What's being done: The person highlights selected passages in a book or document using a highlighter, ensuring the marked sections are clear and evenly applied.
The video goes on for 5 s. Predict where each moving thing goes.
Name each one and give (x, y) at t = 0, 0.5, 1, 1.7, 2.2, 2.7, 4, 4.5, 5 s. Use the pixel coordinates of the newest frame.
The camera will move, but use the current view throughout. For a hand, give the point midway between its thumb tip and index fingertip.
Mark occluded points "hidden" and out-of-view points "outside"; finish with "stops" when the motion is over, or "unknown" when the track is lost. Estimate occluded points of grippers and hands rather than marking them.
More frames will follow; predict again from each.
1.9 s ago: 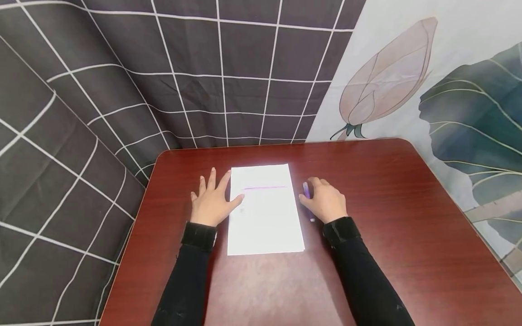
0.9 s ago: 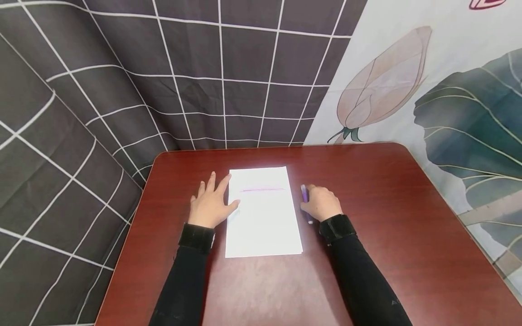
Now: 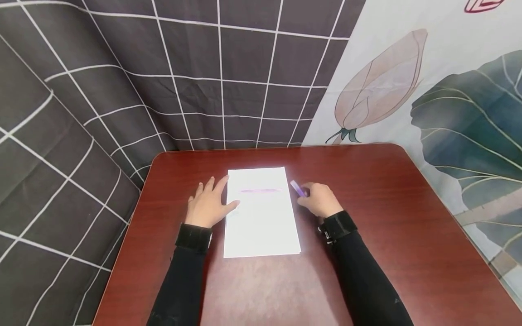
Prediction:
purple highlighter: (304, 197) (292, 186) (284, 183) (279, 190) (275, 192) (276, 195) (278, 193) (287, 190) (298, 184)
translucent highlighter cap: (294, 185) (280, 177) (267, 175) (263, 185) (261, 187) (261, 189) (265, 189) (251, 179) (252, 179)
left hand: (234, 189) (244, 178) (260, 173) (266, 186) (268, 190) (268, 192) (273, 196) (256, 184) (256, 182)
right hand: (305, 194) (289, 184) (281, 184) (275, 194) (272, 197) (274, 201) (276, 199) (282, 194) (296, 188)

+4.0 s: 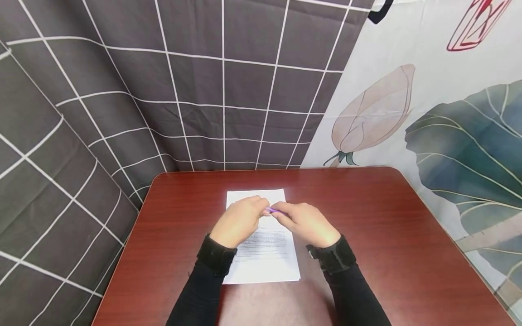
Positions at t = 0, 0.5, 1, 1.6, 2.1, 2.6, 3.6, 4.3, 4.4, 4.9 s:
purple highlighter: (277, 213) (286, 210) (296, 204) (311, 212) (321, 213) (329, 214) (323, 213) (308, 209) (307, 208) (281, 198)
translucent highlighter cap: (264, 209) (250, 200) (251, 199) (288, 205) (297, 209) (305, 212) stops
left hand: (271, 216) (255, 204) (256, 201) (290, 210) (308, 215) (308, 217) (287, 215) (238, 228) (239, 230) (244, 232)
right hand: (275, 219) (281, 214) (294, 208) (308, 214) (316, 212) (324, 210) (317, 210) (303, 207) (300, 205) (270, 196)

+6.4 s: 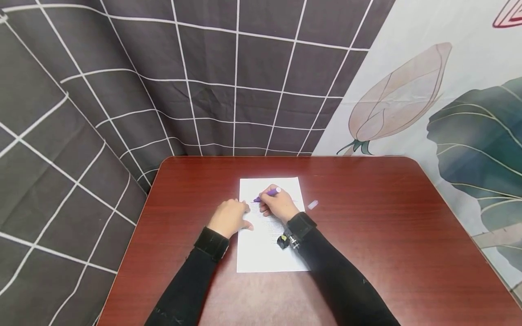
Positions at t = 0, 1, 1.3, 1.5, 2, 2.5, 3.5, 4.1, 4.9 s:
purple highlighter: (268, 195) (275, 195) (279, 194) (282, 194) (286, 194) (290, 194) (297, 195) (303, 195) (311, 195)
right hand: (263, 198) (271, 197) (275, 197) (278, 197) (281, 197) (285, 196) (293, 197) (299, 197) (307, 197)

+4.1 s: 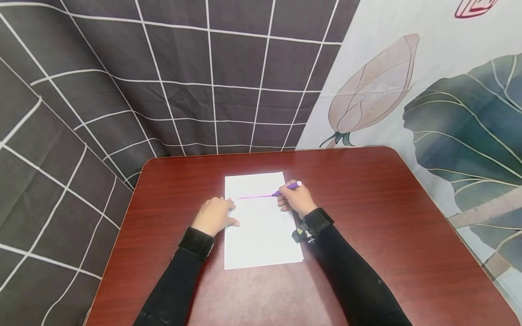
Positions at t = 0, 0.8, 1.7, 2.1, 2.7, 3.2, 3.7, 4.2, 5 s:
purple highlighter: (287, 189) (295, 189) (297, 186) (273, 183) (247, 189) (250, 191) (248, 192) (250, 192) (255, 191)
right hand: (283, 191) (291, 191) (291, 187) (266, 189) (243, 193) (245, 195) (244, 195) (245, 195) (250, 194)

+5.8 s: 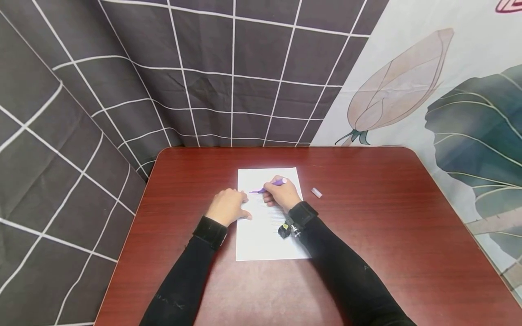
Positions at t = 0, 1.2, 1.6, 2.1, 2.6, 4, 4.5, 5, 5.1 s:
purple highlighter: (273, 186) (280, 185) (283, 185) (286, 186) (288, 186) (294, 186) (298, 186) stops
right hand: (269, 189) (276, 189) (278, 188) (282, 189) (284, 189) (292, 188) (294, 188) stops

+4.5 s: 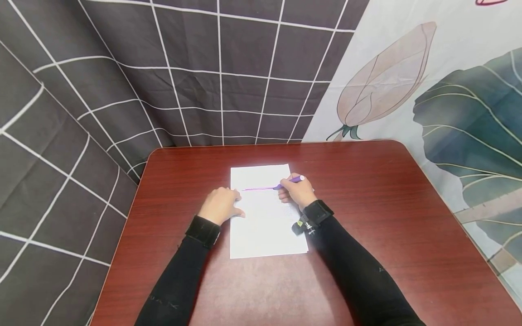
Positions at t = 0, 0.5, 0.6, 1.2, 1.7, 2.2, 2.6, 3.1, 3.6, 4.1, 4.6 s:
purple highlighter: (290, 183) (292, 182) (293, 182) (296, 182) (300, 183) (303, 182) (305, 182) (306, 182) (315, 174) (314, 191) (309, 200)
right hand: (286, 185) (289, 185) (289, 185) (292, 184) (297, 184) (300, 184) (301, 184) (301, 184) (307, 175) (304, 191) (304, 198)

